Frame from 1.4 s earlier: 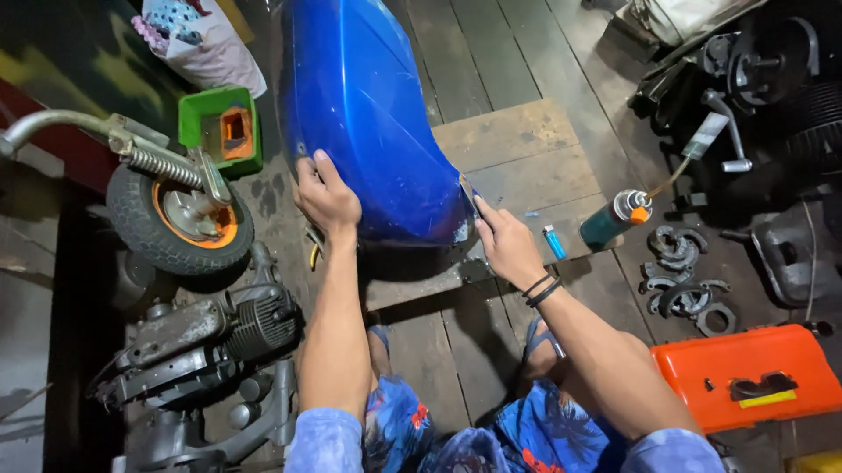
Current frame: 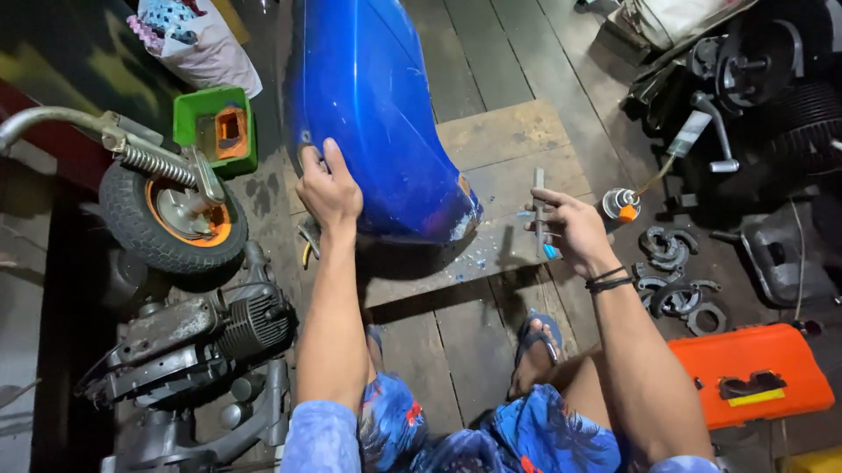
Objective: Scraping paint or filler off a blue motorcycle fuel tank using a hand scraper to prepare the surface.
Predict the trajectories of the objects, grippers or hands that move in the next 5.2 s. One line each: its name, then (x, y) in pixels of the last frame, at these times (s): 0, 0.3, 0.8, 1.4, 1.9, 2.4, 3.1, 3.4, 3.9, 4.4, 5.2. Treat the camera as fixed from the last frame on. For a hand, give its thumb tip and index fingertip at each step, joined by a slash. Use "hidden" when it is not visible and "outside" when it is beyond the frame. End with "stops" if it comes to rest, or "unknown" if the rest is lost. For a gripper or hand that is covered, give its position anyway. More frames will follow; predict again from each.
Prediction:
metal hand scraper: (539, 213) (538, 204) (507, 194) (486, 206) (509, 192) (490, 206) (491, 205) (507, 196) (497, 203) (514, 199) (553, 203)
left hand: (323, 139)/(332, 163) (323, 142)/(331, 171) (329, 142)/(340, 170) (349, 143)/(353, 164) (361, 148)/(355, 168) (354, 143)/(356, 165) (356, 145)/(356, 164) (352, 144)/(359, 168) (352, 144)/(355, 166) (349, 146)/(350, 169) (316, 149)/(326, 176)
right hand: (547, 213)/(535, 191) (533, 204)/(532, 197) (498, 189)/(500, 186) (475, 196)/(480, 195) (501, 183)/(502, 188) (482, 199)/(485, 198) (485, 202)/(488, 200) (500, 187)/(506, 193) (487, 196)/(494, 197) (503, 192)/(512, 202) (546, 198)/(550, 201)

